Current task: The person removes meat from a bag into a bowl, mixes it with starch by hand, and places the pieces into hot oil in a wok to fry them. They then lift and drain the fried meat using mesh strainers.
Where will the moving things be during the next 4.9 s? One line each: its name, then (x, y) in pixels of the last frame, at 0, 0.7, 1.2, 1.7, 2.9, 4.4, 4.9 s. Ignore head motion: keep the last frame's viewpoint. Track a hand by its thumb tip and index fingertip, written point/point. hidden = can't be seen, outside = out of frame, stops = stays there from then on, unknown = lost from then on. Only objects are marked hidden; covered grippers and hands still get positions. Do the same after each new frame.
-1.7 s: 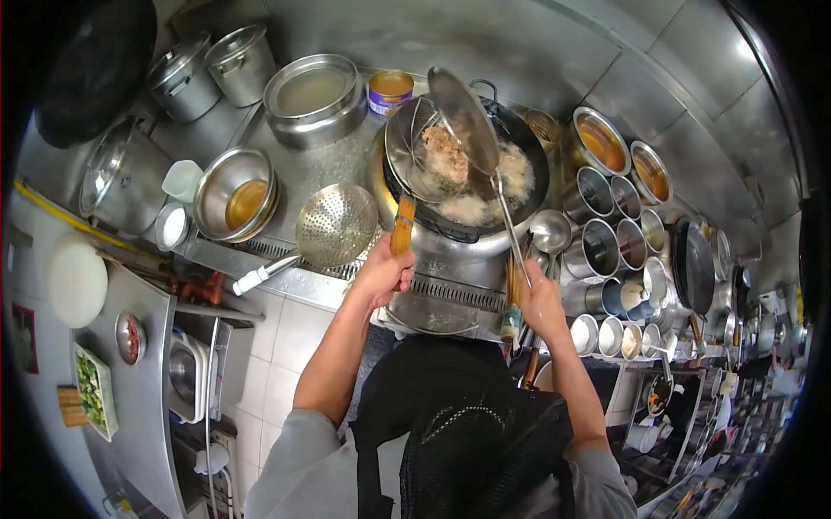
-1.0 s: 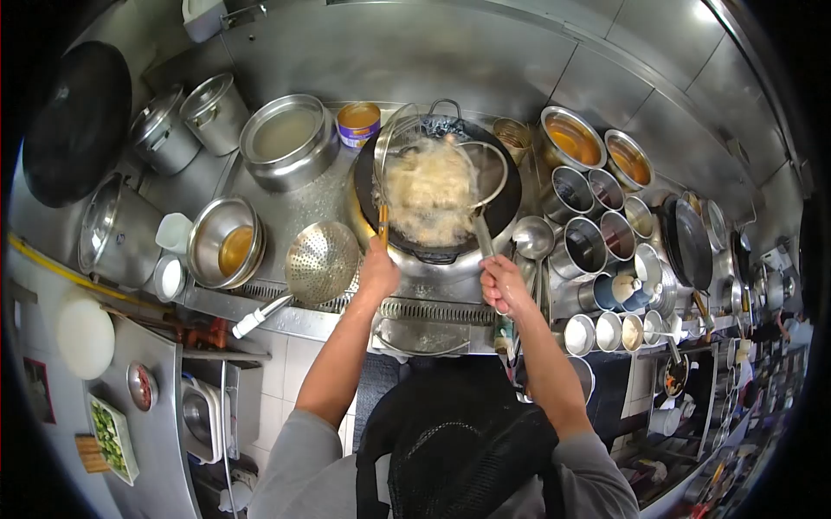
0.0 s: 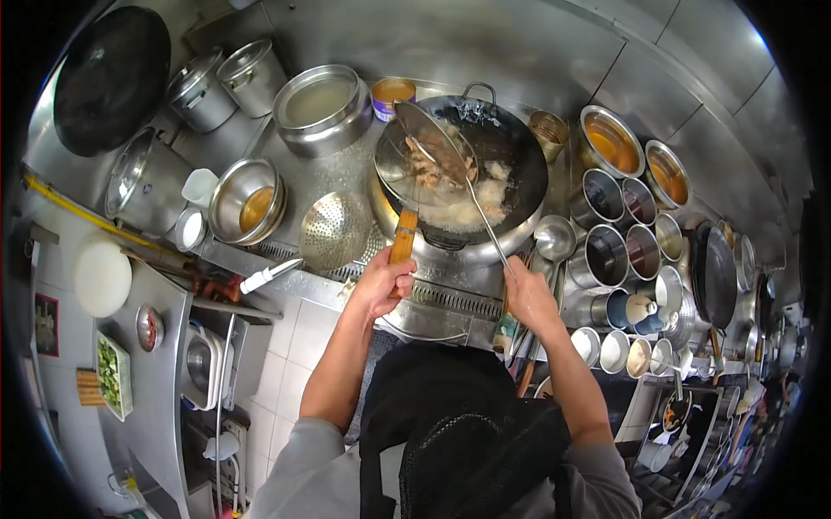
wire spider strainer with wooden handle: (423, 162) (406, 146) (407, 111) (427, 133) (401, 148) (413, 136) (415, 155)
fine mesh skimmer with metal handle: (432, 141) (438, 130) (519, 123) (470, 153) (423, 140) (462, 156) (441, 108)
batch of fried meat pieces: (434, 162) (419, 164) (436, 171) (446, 144) (413, 153) (442, 154) (421, 164)
left hand: (413, 265)/(409, 253) (378, 257)/(377, 243) (355, 232)/(353, 202) (391, 221)/(392, 208) (374, 244)/(374, 229) (396, 239)/(392, 225) (400, 252)/(398, 242)
right hand: (509, 269)/(512, 271) (467, 288)/(472, 292) (519, 279)/(521, 282) (464, 257)/(461, 261) (477, 276)/(483, 279) (466, 262)/(464, 266) (485, 266)/(488, 270)

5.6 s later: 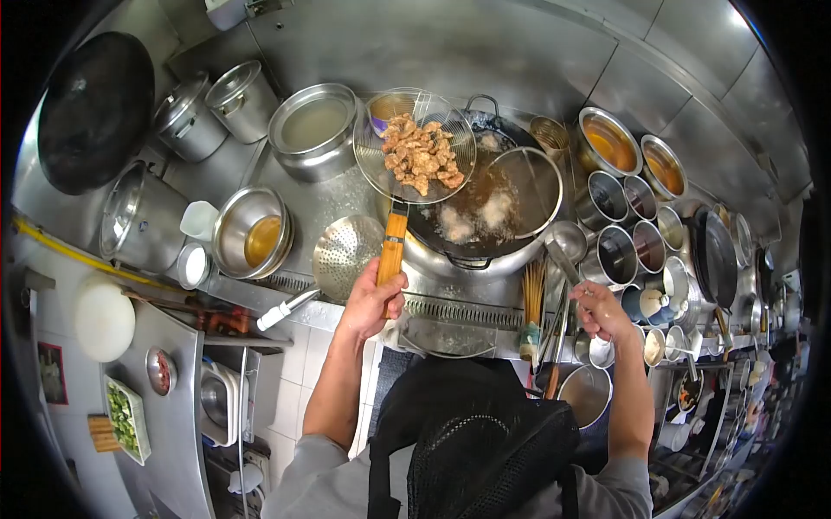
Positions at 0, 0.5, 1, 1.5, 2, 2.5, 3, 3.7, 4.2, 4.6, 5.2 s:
wire spider strainer with wooden handle: (414, 145) (413, 116) (420, 102) (398, 103) (391, 142) (470, 158) (483, 151) (434, 106) (420, 111) (421, 145) (464, 159)
fine mesh skimmer with metal handle: (519, 192) (473, 207) (485, 181) (473, 163) (509, 164) (509, 121) (561, 105) (581, 100) (500, 200) (531, 133) (534, 84)
batch of fried meat pieces: (419, 153) (420, 125) (429, 112) (409, 110) (396, 149) (475, 164) (490, 158) (445, 112) (426, 119) (420, 153) (468, 170)
left hand: (403, 279)/(399, 264) (402, 250)/(401, 237) (400, 244)/(401, 224) (386, 250)/(384, 230) (399, 257)/(391, 250) (461, 269)/(457, 256) (472, 263)/(468, 252) (417, 242)/(413, 222) (416, 240)/(408, 229) (427, 256)/(419, 247) (455, 266)/(450, 252)
right hand: (578, 294)/(574, 298) (532, 301)/(524, 307) (530, 270)/(522, 272) (522, 247)/(517, 254) (556, 273)/(547, 276) (564, 266)/(560, 270) (595, 234)/(586, 240) (626, 224)/(622, 230) (567, 296)/(561, 301) (577, 278)/(569, 284) (579, 264)/(578, 271)

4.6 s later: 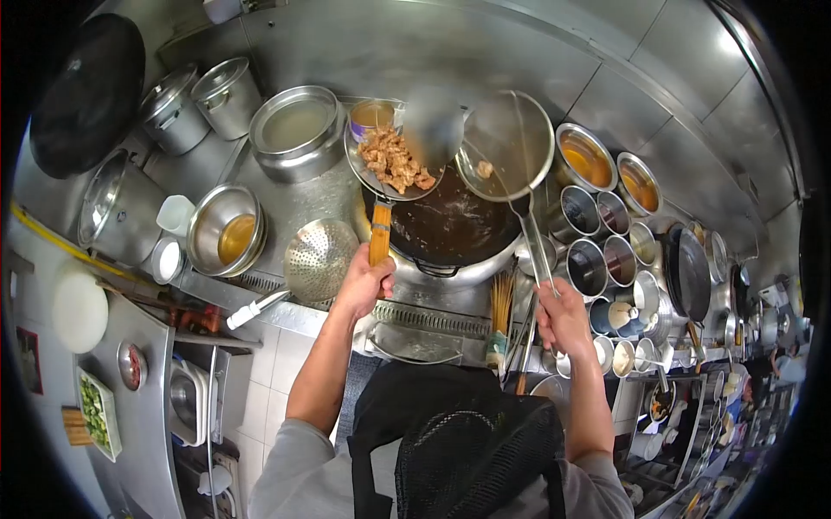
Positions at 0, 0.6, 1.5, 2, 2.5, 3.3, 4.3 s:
wire spider strainer with wooden handle: (395, 152) (436, 167) (412, 178) (402, 191) (399, 183) (397, 153) (422, 175)
fine mesh skimmer with metal handle: (504, 145) (510, 97) (460, 153) (422, 166) (431, 150) (441, 174) (447, 161)
batch of fried meat pieces: (393, 160) (440, 179) (424, 186) (403, 201) (411, 193) (436, 200) (428, 186)
left hand: (395, 261)/(387, 252) (422, 272)/(417, 259) (401, 287)/(397, 273) (396, 290)/(392, 279) (387, 287)/(382, 271) (366, 274)/(362, 251) (425, 271)/(419, 259)
right hand: (542, 287)/(534, 293) (545, 274)/(544, 281) (504, 293)/(506, 296) (475, 305)/(479, 306) (486, 310)/(489, 311) (479, 301)/(483, 301) (488, 293)/(491, 299)

